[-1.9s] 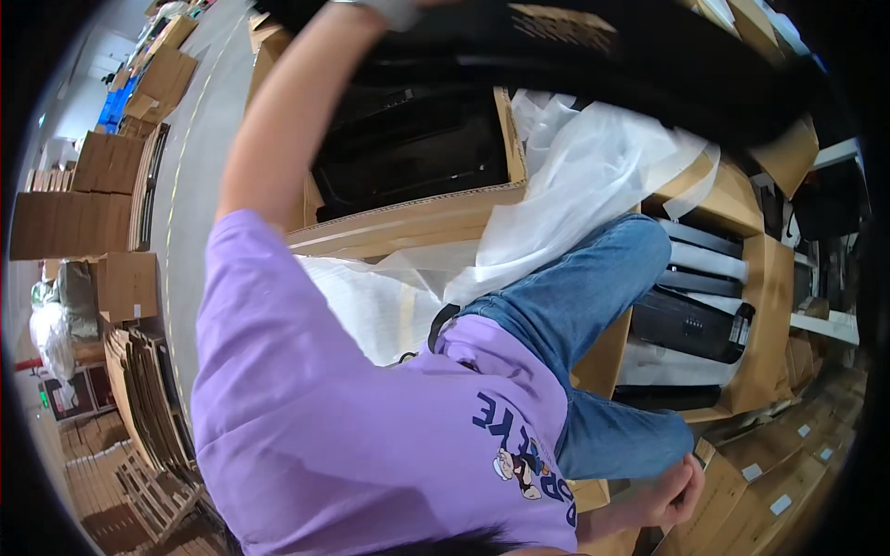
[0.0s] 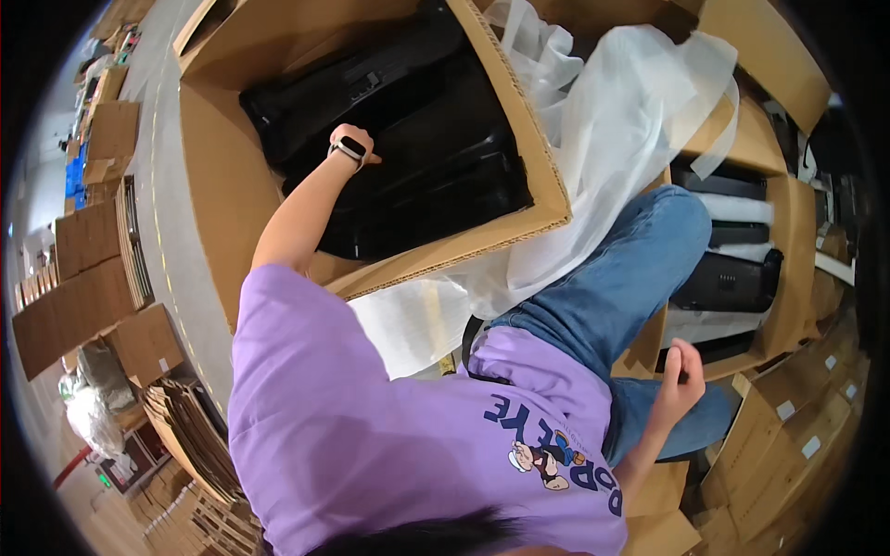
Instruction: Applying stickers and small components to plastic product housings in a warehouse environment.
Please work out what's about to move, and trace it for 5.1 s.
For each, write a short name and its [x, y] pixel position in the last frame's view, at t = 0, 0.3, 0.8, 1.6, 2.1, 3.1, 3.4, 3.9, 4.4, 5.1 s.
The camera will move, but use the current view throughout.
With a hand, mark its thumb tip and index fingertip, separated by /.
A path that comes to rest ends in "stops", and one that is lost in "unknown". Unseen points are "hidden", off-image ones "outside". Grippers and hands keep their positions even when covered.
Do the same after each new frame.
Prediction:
black plastic housing panel: [359, 89] [331, 96] [331, 96] [331, 96] [331, 96] hidden hidden hidden hidden hidden
black plastic housing panel: [723, 282] [723, 282] [713, 261] [737, 359] [652, 353] [731, 411] stops
small dark sticker: hidden hidden hidden hidden [720, 426] [735, 381] stops
left hand: [365, 156]/[344, 148] [477, 64]/[457, 70] [623, 292]/[604, 291] [656, 252]/[669, 227] [632, 221]/[619, 197] [740, 373]/[735, 372] [727, 378]/[728, 372] [728, 395]/[727, 388] [726, 391]/[726, 386] [722, 388]/[722, 387]
right hand: [678, 345]/[675, 340] [724, 329]/[707, 320] [691, 287]/[687, 295] [716, 399]/[701, 406] [726, 430]/[722, 419] [731, 398]/[736, 382] [729, 392]/[736, 387] [720, 396]/[738, 391] stops

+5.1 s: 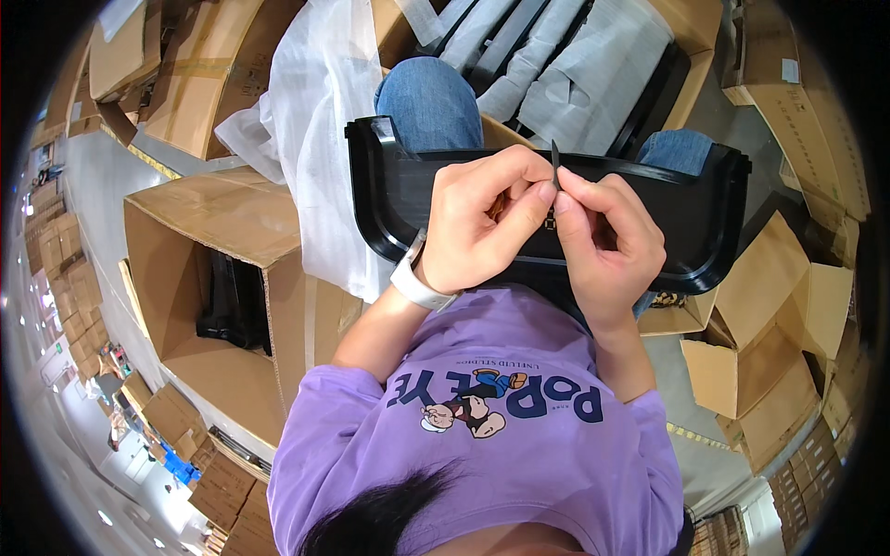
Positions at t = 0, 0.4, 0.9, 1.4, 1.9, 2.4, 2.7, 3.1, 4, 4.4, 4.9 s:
black plastic housing panel: [547, 229] [547, 229] [547, 229] [547, 229] [547, 229] [547, 229] [547, 229] [547, 229] [521, 231] [275, 364] [205, 346]
small dark sticker: [555, 163] [554, 182] [621, 172] [576, 179] [564, 212] [599, 226] [594, 225] [593, 224] [592, 226] hidden hidden
yellow sticker backing paper: hidden hidden [490, 184] [497, 195] [502, 204] hidden hidden hidden hidden hidden hidden
left hand: [544, 191]/[541, 191] [539, 195]/[533, 200] [468, 196]/[462, 204] [549, 177]/[554, 187] [553, 210]/[548, 212] [498, 182]/[499, 186] [507, 186]/[508, 192] [519, 187]/[520, 192] [534, 162]/[498, 143] [386, 214]/[349, 208] [196, 376]/[199, 391]
right hand: [563, 195]/[566, 172] [557, 201]/[558, 181] [635, 181]/[629, 177] [581, 203]/[590, 196] [577, 210]/[582, 208] [612, 219]/[616, 222] [608, 218]/[607, 220] [605, 218]/[605, 221] [620, 239]/[632, 244] [737, 214]/[733, 223] [553, 105]/[562, 121]

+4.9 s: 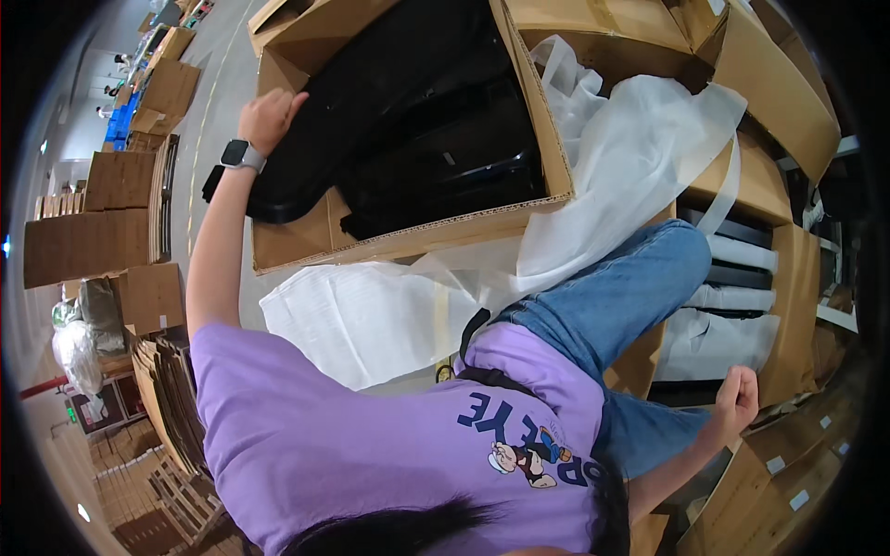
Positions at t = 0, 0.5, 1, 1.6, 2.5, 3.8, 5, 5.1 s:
black plastic housing panel: [355, 97] [419, 142] [439, 135] hidden hidden hidden hidden hidden
black plastic housing panel: [681, 395] [681, 395] [681, 395] [681, 395] [695, 397] [695, 418] [636, 366] [650, 372]
left hand: [306, 97]/[285, 107] [384, 144]/[366, 143] [408, 133]/[397, 134] [651, 264]/[634, 254] [668, 331]/[655, 321] [654, 378]/[642, 370] [636, 226]/[626, 216] [661, 228]/[650, 210]
right hand: [737, 368]/[730, 375] [705, 346]/[702, 354] [703, 359]/[698, 362] [706, 348]/[702, 365] [695, 403]/[694, 403] [697, 429]/[694, 431] [684, 435]/[689, 424] [723, 428]/[728, 408]

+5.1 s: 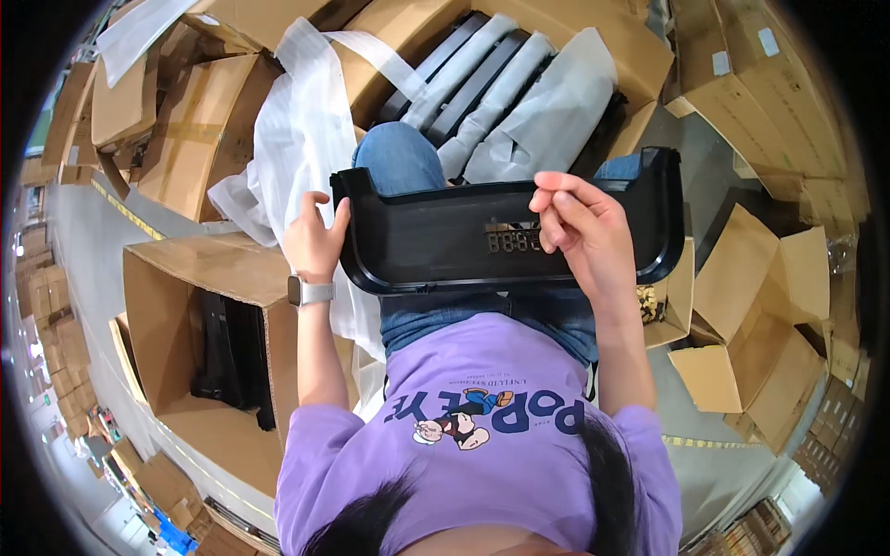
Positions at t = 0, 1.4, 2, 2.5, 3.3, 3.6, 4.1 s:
small dark sticker: hidden [522, 178] [526, 184] [531, 181] [522, 189] [519, 181] [529, 199]
left hand: [342, 200]/[325, 206] [518, 199]/[517, 192] [514, 198]/[519, 189] [521, 200]/[525, 190] [517, 199]/[515, 197] [506, 195]/[500, 195] [500, 212]/[496, 208]
right hand: [563, 191]/[539, 177] [535, 161]/[484, 143] [537, 159]/[482, 145] [543, 159]/[489, 145] [535, 167]/[493, 153] [524, 182]/[540, 160] [539, 199]/[531, 194]

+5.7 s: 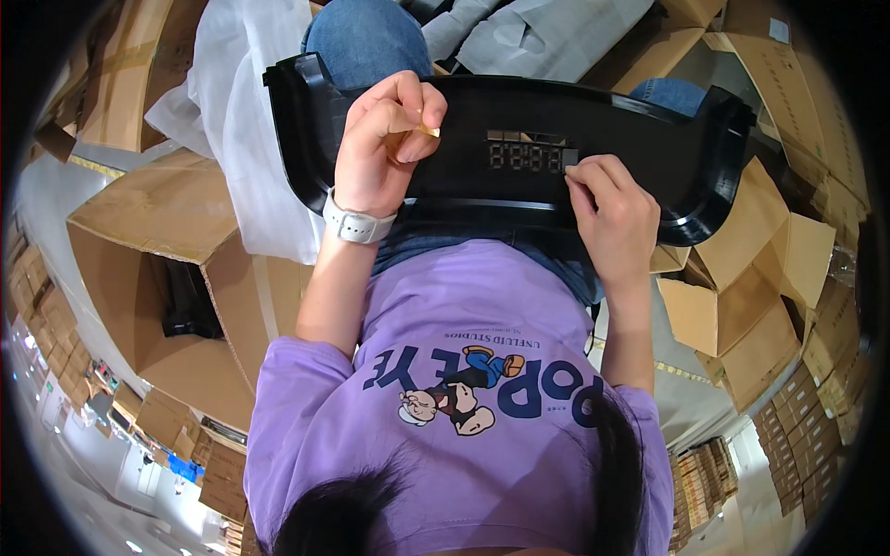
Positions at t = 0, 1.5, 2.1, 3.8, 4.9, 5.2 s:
black plastic housing panel: [512, 156] [115, 444] [169, 294] [171, 249] hidden hidden
white foam wrapping sheet: [549, 35] [549, 35] [549, 35] [549, 35] [607, 33] [628, 14]
left hand: [409, 113]/[406, 124] [57, 432]/[48, 424] [179, 300]/[179, 289] [184, 208]/[202, 213] [269, 100]/[271, 125] [327, 113]/[328, 140]
right hand: [577, 181]/[580, 178] [585, 38]/outside [468, 119]/[437, 112] [459, 187]/[445, 180] [579, 40]/[583, 33] outside/[560, 2]

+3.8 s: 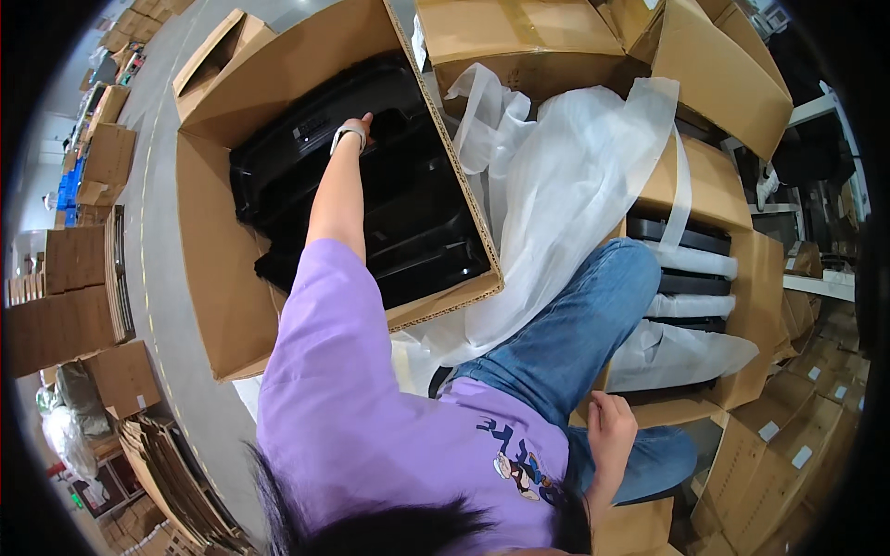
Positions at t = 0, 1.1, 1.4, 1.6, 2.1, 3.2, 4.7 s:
black plastic housing panel: hidden [659, 314] [658, 314] [655, 320] [676, 344] [568, 301] [601, 362]
white foam wrapping sheet: [674, 356] [677, 369] [694, 365] stops
left hand: [367, 128]/[370, 152] [627, 281]/[610, 289] [611, 310]/[592, 317] [606, 312]/[586, 322] [624, 341]/[610, 345] [598, 205]/[576, 187] [688, 465]/[686, 464]
right hand: [593, 400]/[594, 391] [660, 357]/[664, 354] [669, 308]/[674, 328] [669, 317]/[666, 329] [700, 353]/[691, 363] [593, 466]/[591, 464] [692, 504]/[693, 494]

